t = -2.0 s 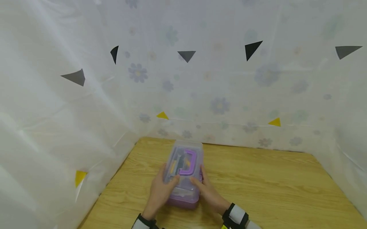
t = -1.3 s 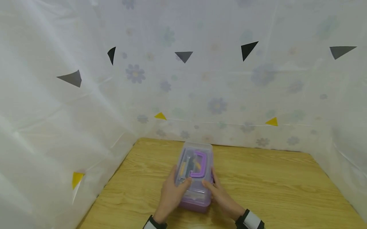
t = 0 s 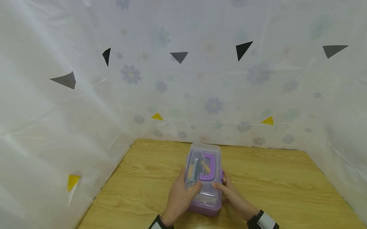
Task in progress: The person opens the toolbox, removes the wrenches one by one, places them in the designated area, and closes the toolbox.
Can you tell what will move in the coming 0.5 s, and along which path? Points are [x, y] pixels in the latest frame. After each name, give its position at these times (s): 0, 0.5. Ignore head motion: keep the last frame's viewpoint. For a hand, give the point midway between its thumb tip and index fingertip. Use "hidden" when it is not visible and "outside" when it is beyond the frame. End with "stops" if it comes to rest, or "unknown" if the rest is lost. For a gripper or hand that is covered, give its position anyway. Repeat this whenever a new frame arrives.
left hand: [196, 173] [210, 177]

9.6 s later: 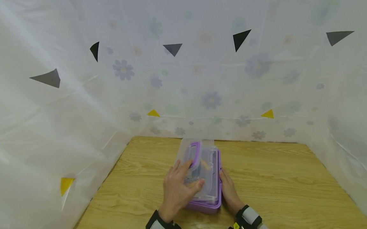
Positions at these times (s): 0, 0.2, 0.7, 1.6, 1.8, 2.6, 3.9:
left hand: [200, 170] [198, 169] [196, 168] [186, 165] [186, 165] [179, 163] [171, 162]

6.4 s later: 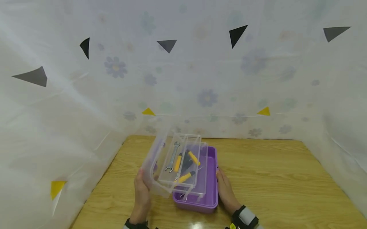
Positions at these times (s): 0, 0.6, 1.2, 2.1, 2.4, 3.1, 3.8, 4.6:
left hand: [148, 165] [148, 162] [148, 162] [141, 163] [139, 165] [139, 167] [140, 171] [136, 176]

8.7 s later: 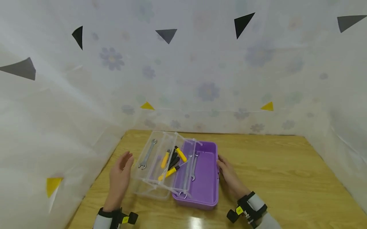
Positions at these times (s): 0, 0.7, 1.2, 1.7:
left hand: [132, 154] [145, 151] [149, 153] [150, 155]
right hand: [220, 157] [206, 145] [189, 146] [182, 147]

